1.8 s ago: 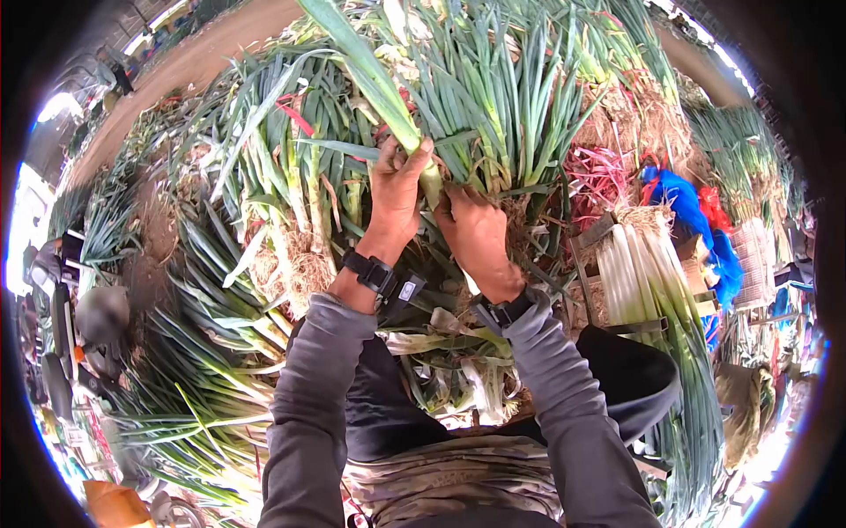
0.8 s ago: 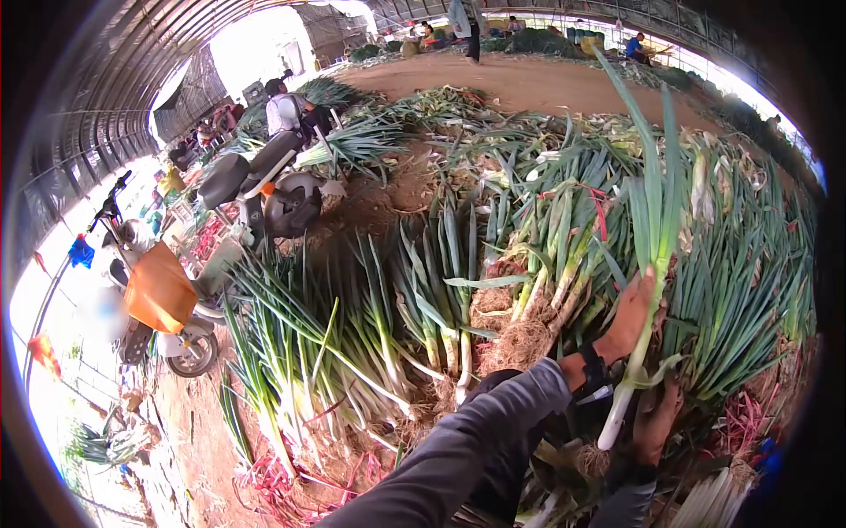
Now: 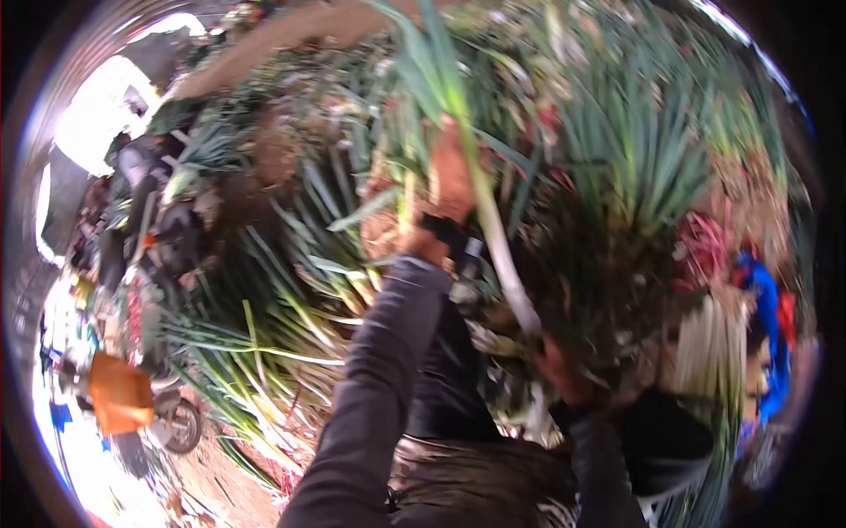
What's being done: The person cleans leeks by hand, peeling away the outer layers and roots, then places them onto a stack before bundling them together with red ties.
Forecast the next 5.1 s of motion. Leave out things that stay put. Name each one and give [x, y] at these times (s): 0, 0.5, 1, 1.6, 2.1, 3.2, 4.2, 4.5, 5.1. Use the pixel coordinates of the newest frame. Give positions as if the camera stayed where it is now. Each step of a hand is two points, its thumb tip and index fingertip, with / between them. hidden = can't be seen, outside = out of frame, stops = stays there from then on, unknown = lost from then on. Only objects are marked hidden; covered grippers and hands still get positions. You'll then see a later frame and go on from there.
long leek with white stalk: [472, 158] [474, 159] [483, 177] [512, 152] [526, 140] [466, 148] [496, 143] [492, 138] [428, 145]
left hand: [443, 117]/[470, 135] [440, 107]/[465, 120] [449, 127]/[473, 132] [506, 118]/[510, 121] [532, 134]/[540, 137] [459, 109]/[460, 113] [479, 108]/[497, 104] [472, 107]/[497, 107] [394, 124]/[422, 122]
right hand: [532, 347]/[538, 333] [555, 295]/[575, 273] [539, 296]/[553, 302] [564, 292]/[575, 273] [540, 252]/[547, 244] [622, 299]/[623, 292] [557, 265]/[561, 263] [566, 272]/[564, 279] [537, 299]/[534, 275]

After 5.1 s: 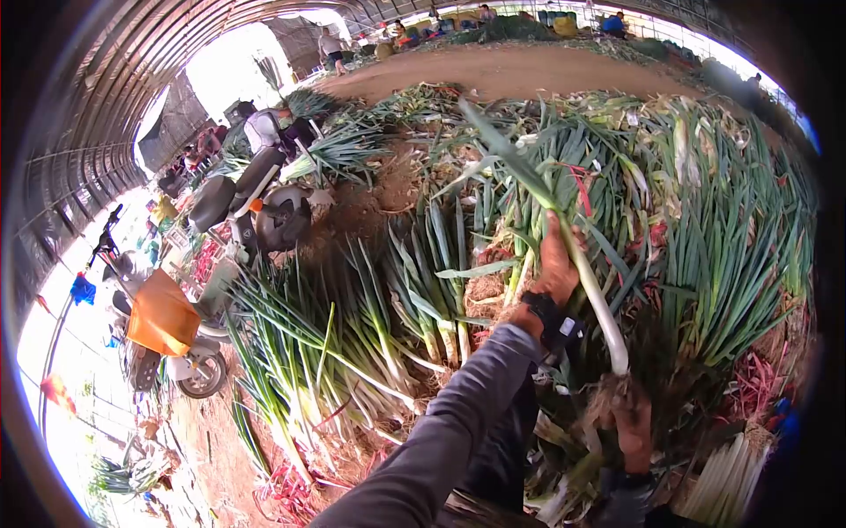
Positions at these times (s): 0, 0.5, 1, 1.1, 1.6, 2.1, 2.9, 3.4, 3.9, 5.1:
long leek with white stalk: [568, 238] [571, 255] [563, 274] [546, 267] [627, 257] [645, 282] [644, 271] [639, 274] [623, 260] [626, 254]
left hand: [548, 210]/[569, 216] [548, 222]/[562, 230] [549, 227]/[551, 236] [543, 222]/[540, 231] [632, 236]/[619, 222] [655, 243]/[643, 233] [649, 240]/[640, 232] [642, 241]/[627, 231] [625, 227]/[614, 216] [617, 217]/[630, 226]
right hand: [611, 395]/[615, 375] [611, 369]/[602, 369] [601, 472]/[607, 464] [630, 489]/[626, 484] [606, 420]/[612, 415] [634, 375]/[644, 370] [638, 376]/[648, 370] [625, 388]/[633, 385] [666, 387]/[672, 379] [659, 381]/[653, 383]

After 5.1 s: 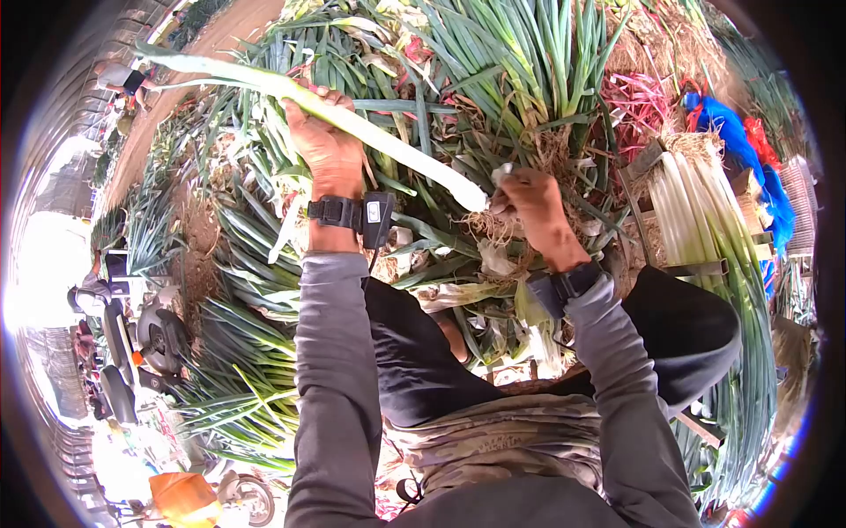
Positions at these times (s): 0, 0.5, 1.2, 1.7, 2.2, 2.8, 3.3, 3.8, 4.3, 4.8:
long leek with white stalk: [328, 112] [325, 116] [330, 129] [336, 127] [333, 122] [331, 110] [518, 88] hidden [748, 295] [736, 274]
left hand: [281, 97]/[307, 86] [274, 102]/[298, 84] [276, 101]/[301, 79] [278, 97]/[306, 70] [278, 88]/[309, 59] [295, 101]/[311, 97] [466, 100]/[487, 98] [534, 137]/[528, 137] [671, 194]/[660, 194] [715, 207]/[704, 216]
right hand: [498, 181]/[496, 186] [483, 196]/[489, 191] [486, 202]/[480, 211] [479, 213]/[474, 216] [481, 227]/[480, 234] [475, 205]/[468, 188] [524, 72]/[514, 78] unknown

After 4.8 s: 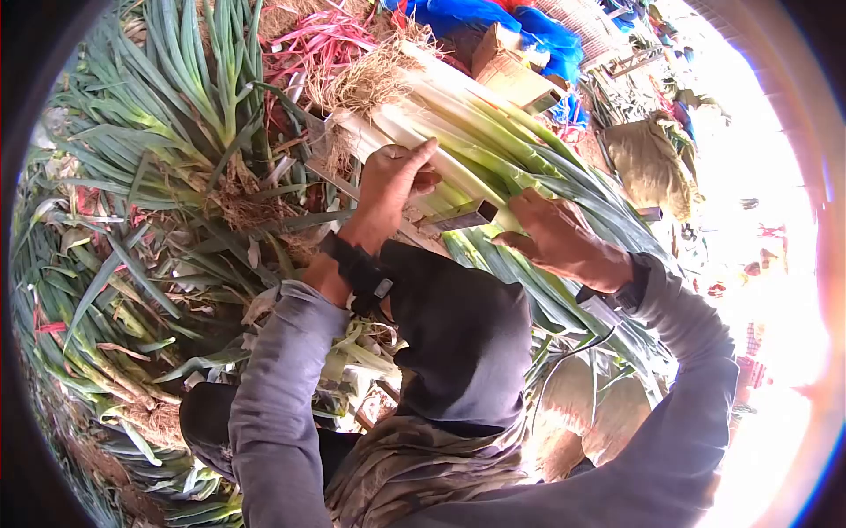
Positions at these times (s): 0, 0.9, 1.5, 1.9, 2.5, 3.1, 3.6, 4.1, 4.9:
long leek with white stalk: [509, 222] [545, 237] [505, 223] [503, 226] [515, 237] [515, 237] hidden hidden hidden
left hand: [433, 139]/[426, 156] [469, 189]/[473, 183] [424, 143]/[433, 144] [411, 137]/[395, 170] [413, 136]/[402, 161] [406, 141]/[397, 140] [393, 165]/[388, 158] [268, 523]/[266, 493] outside
right hand: [500, 244]/[518, 215] [556, 268]/[572, 264] [520, 253]/[532, 237] [509, 254]/[515, 247] [619, 341]/[623, 309] [618, 329]/[618, 313] [617, 358]/[622, 331] [423, 518]/[373, 504] outside/[213, 525]

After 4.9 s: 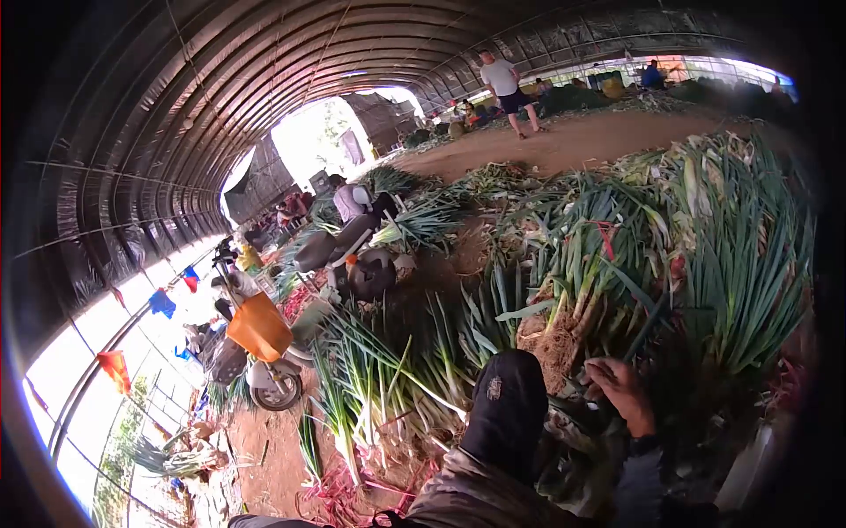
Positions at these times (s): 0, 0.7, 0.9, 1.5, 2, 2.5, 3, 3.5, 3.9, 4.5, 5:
leek with dirty stalk and broad leaves: hidden hidden hidden [599, 288] [599, 288] [600, 292] [617, 295] [621, 306] [618, 327] [662, 279] [623, 276]
left hand: [408, 488]/[408, 487] [426, 481]/[426, 480] [425, 486]/[425, 485] [440, 323]/[443, 324] [579, 289]/[584, 290] [575, 280]/[581, 283] [580, 311]/[581, 307] [610, 338]/[610, 345] [607, 344]/[605, 350] [627, 277]/[642, 297] [611, 243]/[623, 241]
right hand: [593, 364]/[589, 362] [606, 365]/[600, 368] [613, 365]/[607, 368] [642, 357]/[638, 360] [589, 338]/[596, 343] [578, 323]/[586, 331] [606, 335]/[606, 343] [606, 352]/[606, 355] [603, 382]/[614, 388] [676, 347]/[695, 336] [626, 356]/[636, 350]

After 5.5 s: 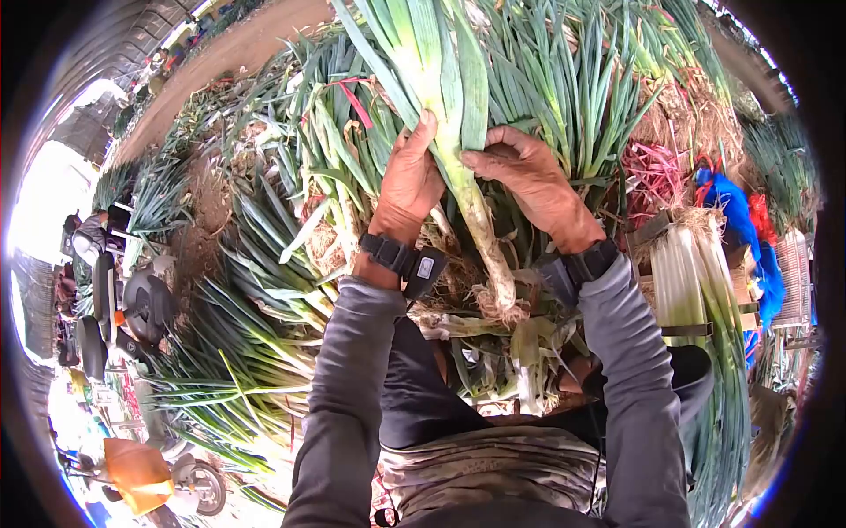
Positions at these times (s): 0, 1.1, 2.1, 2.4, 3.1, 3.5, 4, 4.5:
leek with dirty stalk and broad leaves: [449, 156] [416, 139] [461, 150] [433, 152] [444, 156] [448, 164] [433, 167] [402, 143]
left hand: [428, 113]/[450, 103] [406, 113]/[399, 90] [449, 111]/[458, 102] [416, 109]/[418, 104] [408, 116]/[420, 98] [430, 127]/[427, 112] [411, 118]/[412, 111] [390, 108]/[386, 108]

